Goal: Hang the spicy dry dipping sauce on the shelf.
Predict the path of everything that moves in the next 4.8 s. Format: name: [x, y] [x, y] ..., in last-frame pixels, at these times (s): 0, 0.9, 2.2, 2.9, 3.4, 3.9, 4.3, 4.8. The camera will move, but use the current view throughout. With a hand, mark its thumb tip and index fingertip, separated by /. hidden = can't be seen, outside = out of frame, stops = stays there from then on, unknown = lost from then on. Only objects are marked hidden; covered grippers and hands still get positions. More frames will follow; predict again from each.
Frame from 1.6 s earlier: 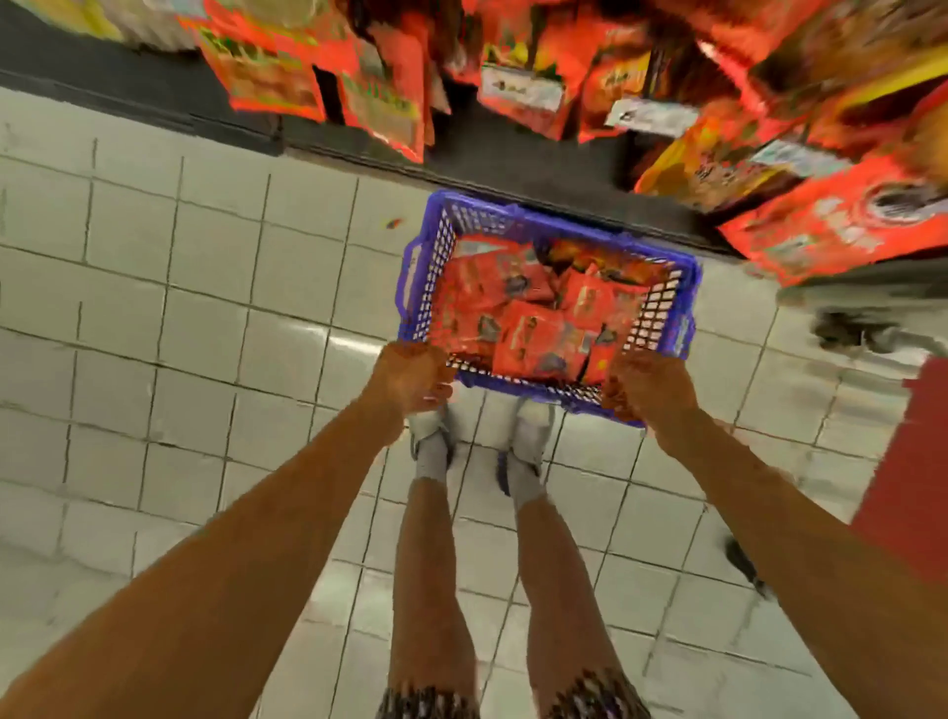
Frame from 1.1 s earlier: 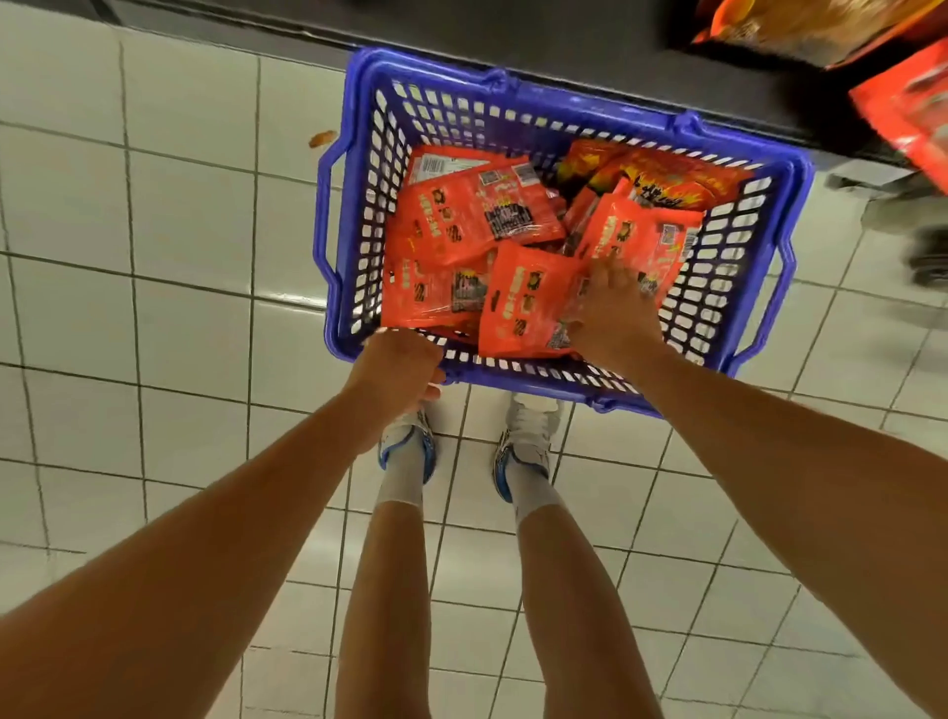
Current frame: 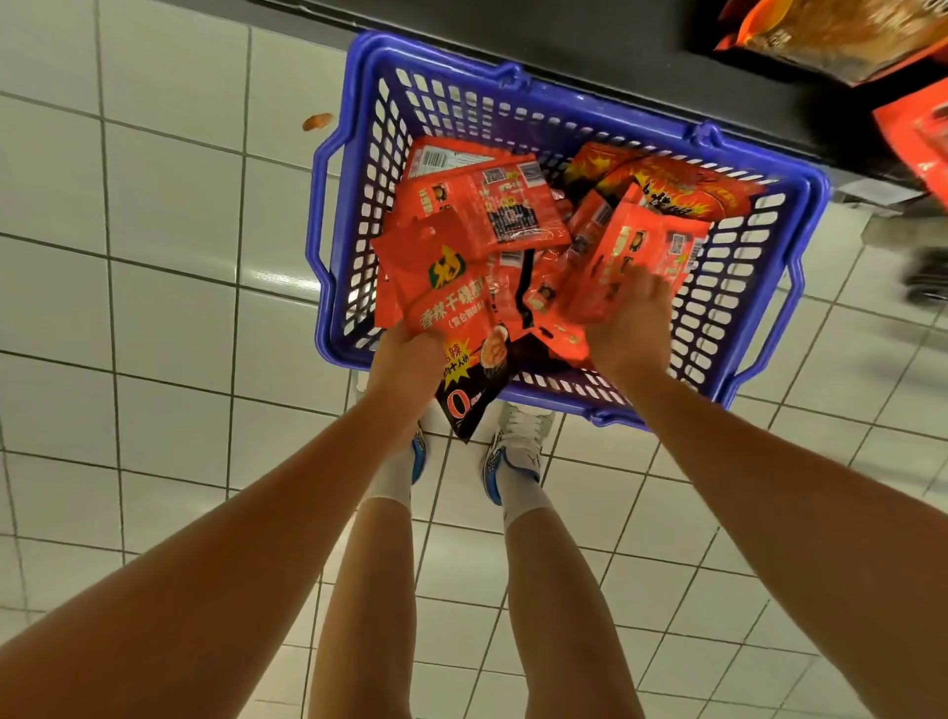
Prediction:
red spicy dry dipping sauce packet: [446, 319] [450, 272] hidden hidden hidden hidden hidden hidden
red spicy dry dipping sauce packet: [633, 264] [794, 276] hidden hidden hidden hidden hidden hidden
left hand: [440, 341]/[453, 332] [421, 254]/[422, 243] unknown
right hand: [600, 323]/[628, 270] [836, 134]/[752, 163] unknown

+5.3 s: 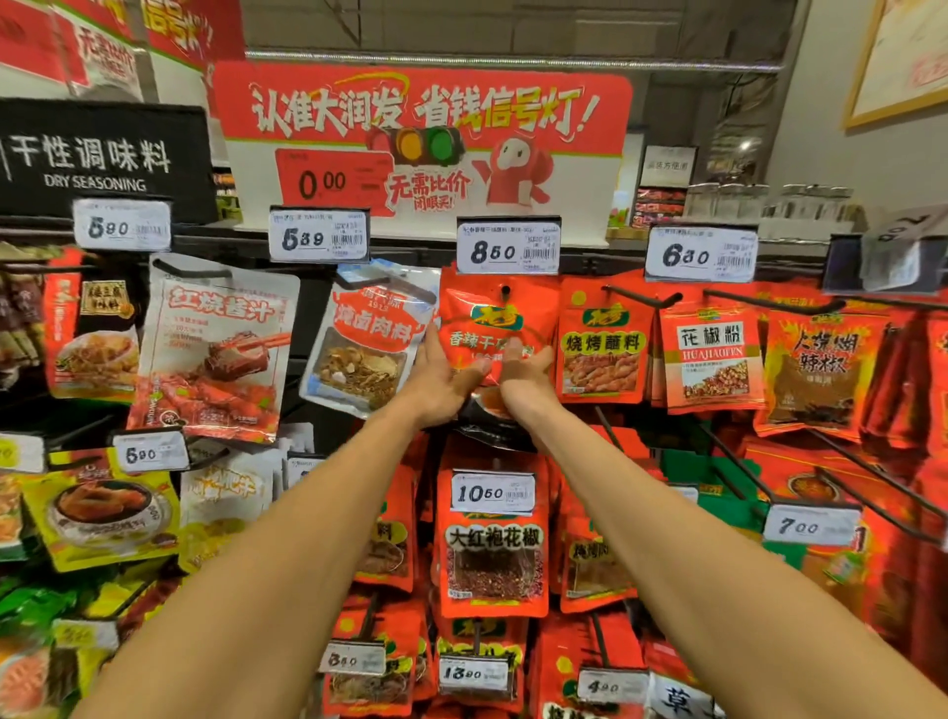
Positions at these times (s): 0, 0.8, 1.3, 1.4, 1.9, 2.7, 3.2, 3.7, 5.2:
red spicy dry dipping sauce packet: [498, 353] [502, 368] [583, 437] stops
red spicy dry dipping sauce packet: hidden hidden outside outside outside outside outside outside [557, 718]
red spicy dry dipping sauce packet: hidden hidden hidden hidden outside outside outside outside [770, 699]
left hand: [490, 362]/[439, 320] [457, 373]/[449, 359] [534, 662]/[564, 674] outside outside outside outside outside outside/[550, 709]
right hand: [515, 336]/[549, 348] [586, 360]/[576, 369] [720, 650]/[734, 681] outside outside outside outside outside [801, 695]/[784, 655]

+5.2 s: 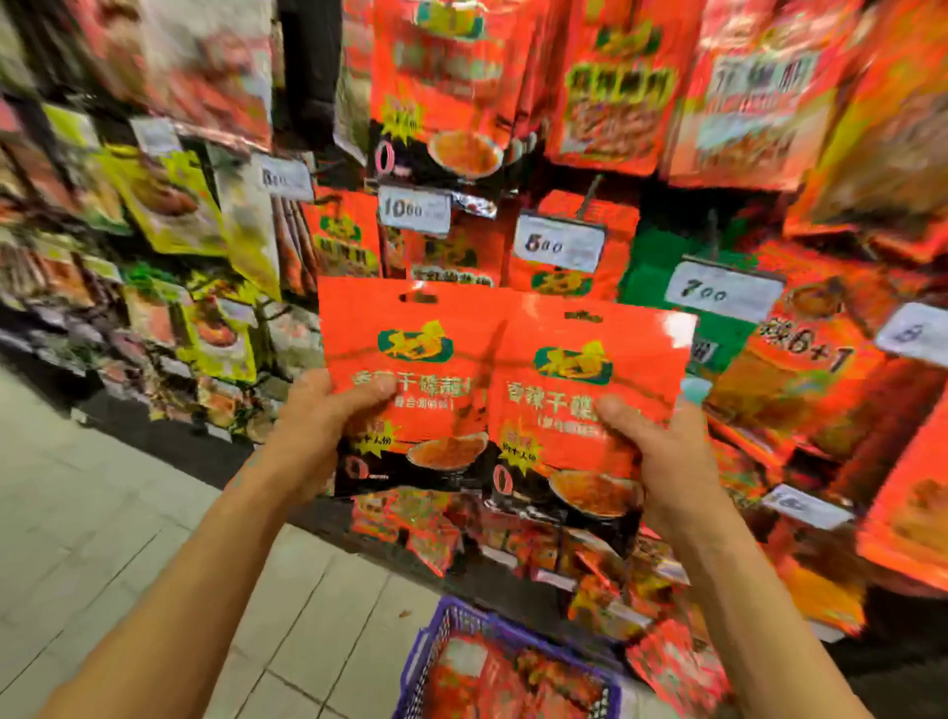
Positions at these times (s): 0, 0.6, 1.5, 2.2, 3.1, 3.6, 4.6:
red spicy dry dipping sauce packet: [413, 385] [333, 160] [420, 107] [422, 105] [478, 95] [483, 103] [470, 103]
red spicy dry dipping sauce packet: [585, 415] [476, 147] hidden hidden hidden hidden hidden
left hand: [393, 389]/[399, 371] [284, 112]/[301, 111] [376, 23]/[383, 32] [372, 62]/[354, 2] [471, 124]/[424, 75] [472, 113]/[419, 51] [393, 88]/[396, 84]
right hand: [593, 405]/[594, 375] [471, 40]/[455, 38] outside/[503, 5] [452, 19]/[531, 12] [494, 41]/[567, 38] [497, 44]/[562, 61] [539, 50]/[551, 70]

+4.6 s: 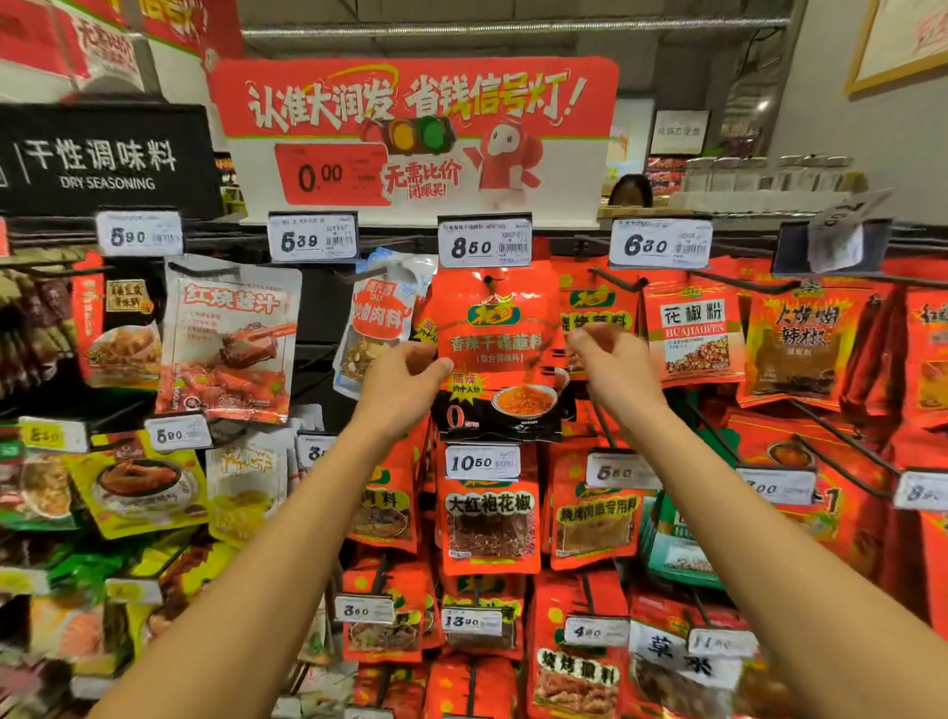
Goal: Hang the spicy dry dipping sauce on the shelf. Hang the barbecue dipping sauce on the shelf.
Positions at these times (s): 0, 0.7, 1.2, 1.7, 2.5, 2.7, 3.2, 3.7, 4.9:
red spicy dry dipping sauce packet: hidden outside outside outside outside outside outside outside [621, 644]
red spicy dry dipping sauce packet: hidden hidden hidden hidden outside outside outside outside [751, 644]
left hand: [448, 358]/[439, 350] outside outside outside outside outside outside outside [691, 641]/[668, 612]
right hand: [573, 324]/[572, 330] outside outside outside outside outside outside outside [794, 572]/[787, 570]

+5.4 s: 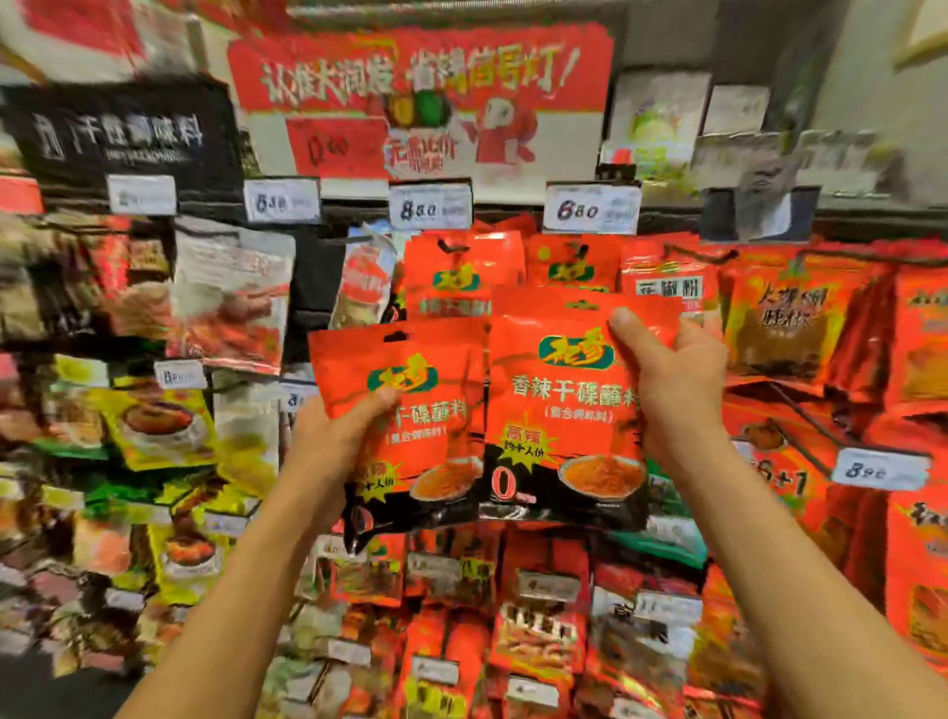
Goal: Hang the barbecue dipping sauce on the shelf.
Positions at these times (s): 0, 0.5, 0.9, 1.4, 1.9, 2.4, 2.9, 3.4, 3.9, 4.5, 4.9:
red spicy dry dipping sauce packet: [400, 430] [370, 365] [384, 361] [442, 337] [446, 342] [443, 316] [466, 302] [456, 316] stops
red spicy dry dipping sauce packet: [572, 408] [480, 339] [490, 344] hidden hidden hidden hidden hidden hidden hidden hidden
left hand: [395, 399]/[395, 375] [354, 315]/[359, 313] [367, 307]/[371, 302] [418, 245]/[430, 268] [417, 251]/[423, 274] [439, 318]/[413, 268] [468, 313]/[421, 288] [434, 305]/[419, 279] [442, 390]/[459, 405] outside outside
right hand: [612, 315]/[612, 323] [473, 245]/[465, 261] [476, 243]/[474, 278] [486, 239]/[510, 254] [489, 252]/[523, 255] [462, 304]/[521, 274] [475, 286]/[533, 256] [490, 300]/[516, 278] [590, 404]/[583, 416] outside outside

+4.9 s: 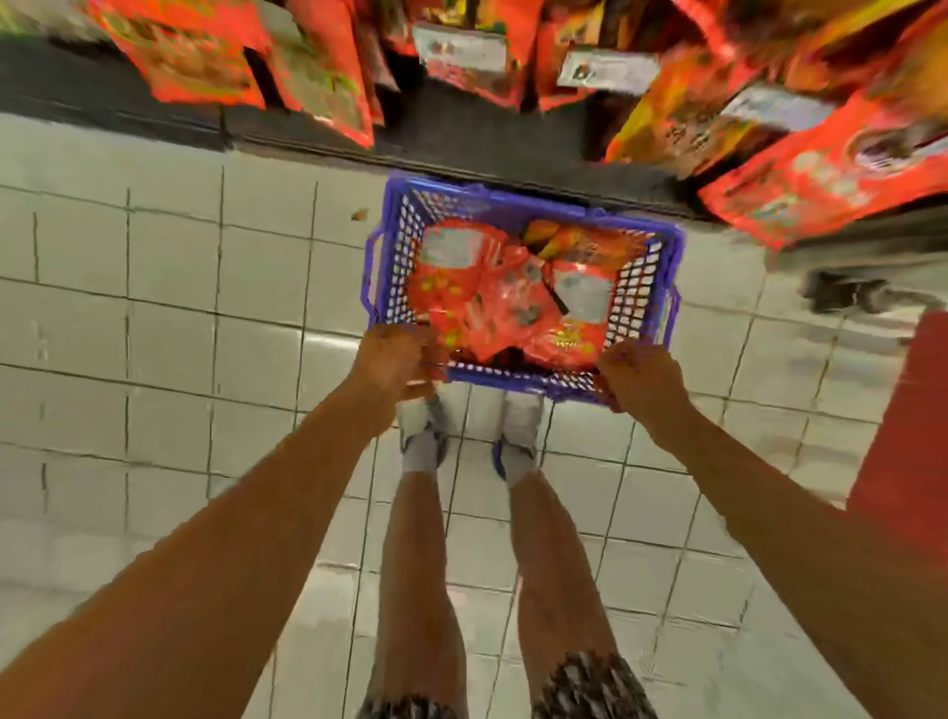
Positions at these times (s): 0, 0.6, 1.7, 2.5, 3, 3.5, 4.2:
red spicy dry dipping sauce packet: [514, 301] [501, 299] [403, 301] [397, 250] hidden hidden hidden
orange barbecue dipping sauce packet: [449, 267] [449, 267] [458, 255] [549, 195] hidden hidden hidden
left hand: [424, 337]/[440, 342] [437, 341]/[443, 347] [406, 307]/[401, 298] [397, 249]/[391, 239] unknown
right hand: [604, 363]/[602, 378] [514, 329]/[509, 284] [476, 274]/[472, 240] [590, 164]/[573, 179] unknown

